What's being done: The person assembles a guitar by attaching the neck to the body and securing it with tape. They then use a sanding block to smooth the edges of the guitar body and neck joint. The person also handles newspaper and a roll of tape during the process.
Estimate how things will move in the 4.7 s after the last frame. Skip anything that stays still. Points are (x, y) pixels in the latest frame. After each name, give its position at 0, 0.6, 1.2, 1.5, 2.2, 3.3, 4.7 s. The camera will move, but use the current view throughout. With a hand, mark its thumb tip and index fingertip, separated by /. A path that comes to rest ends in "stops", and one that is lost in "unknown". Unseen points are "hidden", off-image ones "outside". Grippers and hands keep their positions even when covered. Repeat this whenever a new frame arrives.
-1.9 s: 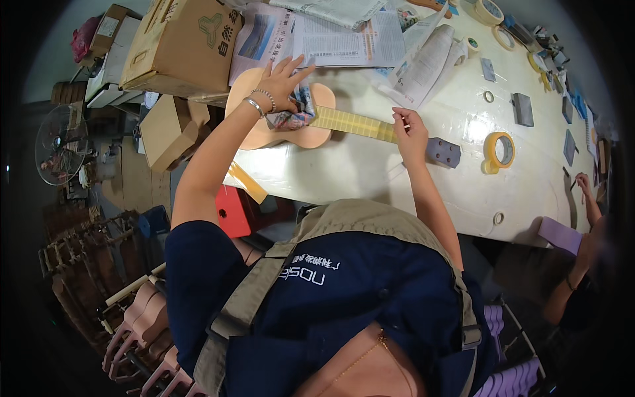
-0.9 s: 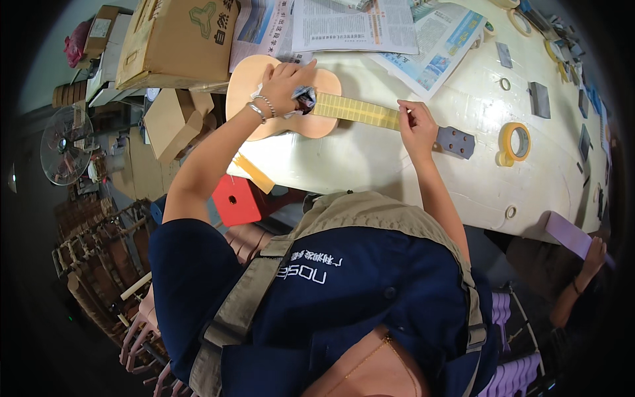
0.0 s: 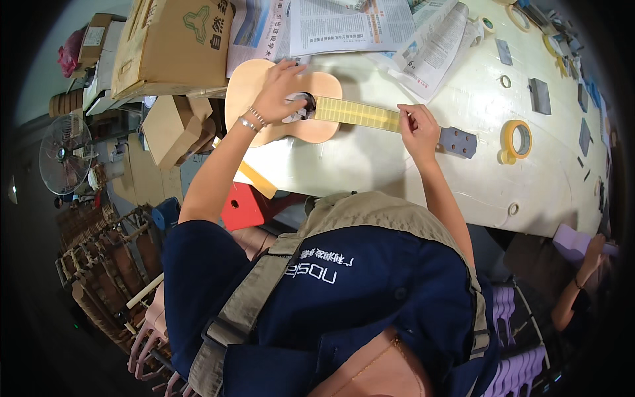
wooden guitar with taped fretboard: (317, 108) (319, 108) (319, 105) (318, 105) (319, 106) (403, 103) (413, 125)
wide yellow tape roll: (516, 139) (516, 139) (516, 139) (516, 139) (516, 136) (521, 125) (521, 125)
thin white tape roll: (513, 208) (513, 208) (513, 208) (513, 208) (513, 208) hidden (464, 197)
left hand: (302, 96)/(300, 71) (309, 129)/(299, 113) (315, 131)/(307, 108) (314, 125)/(305, 112) (317, 119)/(311, 103) (316, 99)/(319, 104) (411, 195)/(409, 189)
right hand: (403, 112)/(400, 108) (403, 111)/(401, 108) (404, 110)/(401, 106) (404, 110)/(400, 106) (504, 134)/(517, 136) (515, 207)/(510, 207) (422, 192)/(450, 168)

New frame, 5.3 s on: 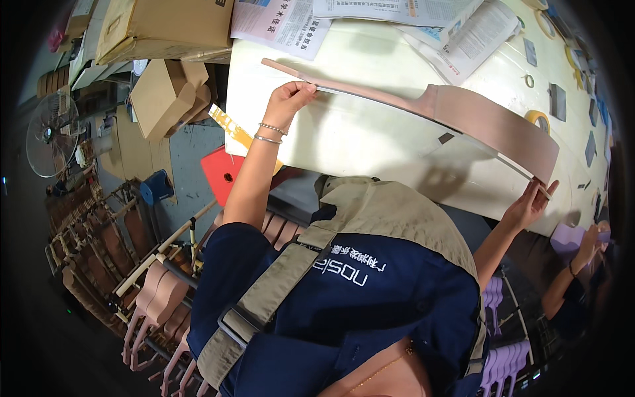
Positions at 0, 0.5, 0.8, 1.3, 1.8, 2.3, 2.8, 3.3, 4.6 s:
wooden guitar with taped fretboard: (442, 109) (442, 109) (442, 109) (442, 109) (442, 109) (442, 109) (442, 109) (454, 104) (536, 117)
thin white tape roll: (542, 191) (541, 192) (539, 191) (537, 190) (535, 188) (533, 187) (527, 180) (513, 163) (597, 202)
left hand: (310, 88)/(313, 89) (314, 87)/(313, 89) (312, 87)/(312, 88) (308, 97)/(315, 86) (322, 104)/(337, 89) (378, 116)/(405, 110) (403, 119)/(415, 119) (471, 149)/(511, 132) (472, 172)/(478, 204)
right hand: (538, 185)/(552, 181) (536, 186)/(551, 184) (535, 185)/(551, 183) (531, 180)/(547, 179) (527, 176)/(544, 177) (527, 175)/(545, 178) (522, 168)/(538, 170) (507, 156)/(522, 156) unknown

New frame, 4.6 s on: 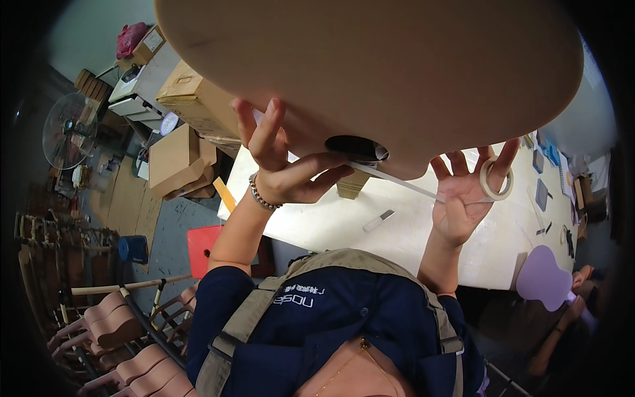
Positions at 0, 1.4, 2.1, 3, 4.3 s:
wooden guitar with taped fretboard: (362, 124) (378, 123) (378, 122) (370, 127) (303, 158)
thin white tape roll: (497, 179) (542, 187) (548, 182) (543, 185) (369, 196)
left hand: (346, 159)/(343, 160) (357, 171)/(364, 171) (360, 180)/(369, 174) (356, 187)/(373, 172) (299, 192)/(295, 182)
right hand: (449, 187)/(516, 139) (482, 172)/(570, 143) (484, 162)/(574, 131) (482, 167)/(576, 137) (349, 210)/(355, 177)

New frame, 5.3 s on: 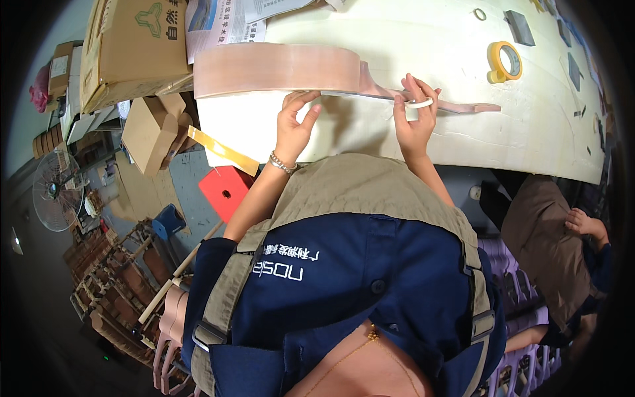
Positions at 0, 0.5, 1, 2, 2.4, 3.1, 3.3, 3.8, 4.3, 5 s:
wooden guitar with taped fretboard: (332, 73) (320, 69) (337, 73) (333, 75) (333, 77) (333, 81) (335, 81) (337, 81) (346, 76) (337, 74)
thin white tape roll: (419, 103) (302, 126) (407, 113) (484, 130) (497, 126) (496, 126) (495, 126) (493, 126) (491, 125) (483, 161)
left hand: (318, 109)/(317, 94) (324, 109)/(323, 94) (327, 111)/(326, 97) (306, 104)/(320, 100) (304, 107)/(314, 102) (329, 115)/(352, 96) (334, 116)/(357, 96) (381, 124)/(408, 101) (445, 116)/(457, 103) (445, 111)/(440, 108)
right hand: (397, 99)/(406, 76) (309, 115)/(279, 108) (379, 101)/(379, 71) (472, 126)/(490, 105) (484, 121)/(498, 107) (483, 119)/(497, 107) (481, 119)/(497, 107) (477, 119)/(495, 107) (475, 116)/(492, 105) (476, 144)/(482, 144)

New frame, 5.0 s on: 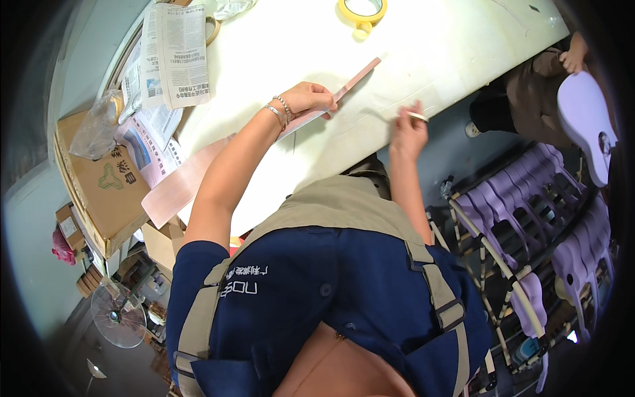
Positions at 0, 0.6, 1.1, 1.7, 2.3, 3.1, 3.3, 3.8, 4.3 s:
wooden guitar with taped fretboard: (226, 154) (218, 164) (219, 165) (226, 162) (220, 161) (368, 277) (388, 341) (269, 388) (253, 383)
crumpled newspaper wad: hidden (202, 172) (202, 172) (211, 163) (212, 161) hidden hidden hidden hidden
thin white tape roll: (417, 116) (422, 82) stops
left hand: (335, 107)/(333, 106) (288, 135)/(284, 127) (314, 140)/(307, 122) (224, 173)/(214, 157) (165, 196)/(159, 195) (283, 214)/(289, 192) (317, 250)/(346, 235) (341, 281)/(361, 287) (346, 294)/(360, 301)
right hand: (399, 106)/(410, 98) (347, 123)/(333, 83) (342, 123)/(325, 95) (345, 121)/(327, 94) (313, 143)/(302, 127) (362, 377)/(424, 385) (394, 390)/outside outside outside

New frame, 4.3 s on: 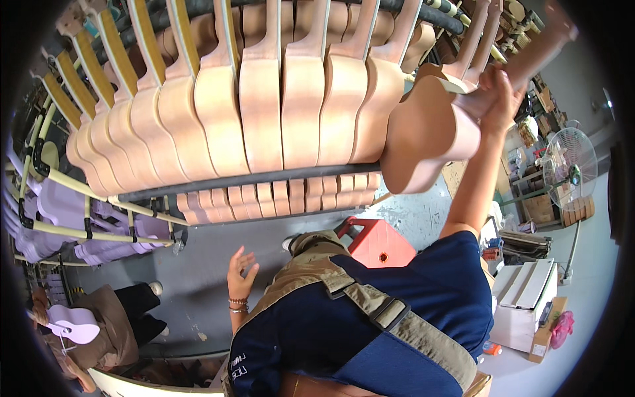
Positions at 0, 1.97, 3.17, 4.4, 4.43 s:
wooden guitar with taped fretboard: hidden (177, 288) outside stops
left hand: (257, 267)/(242, 247) (215, 358)/(214, 342) outside outside outside
right hand: (498, 73)/(504, 63) (150, 307)/(147, 283) outside outside outside

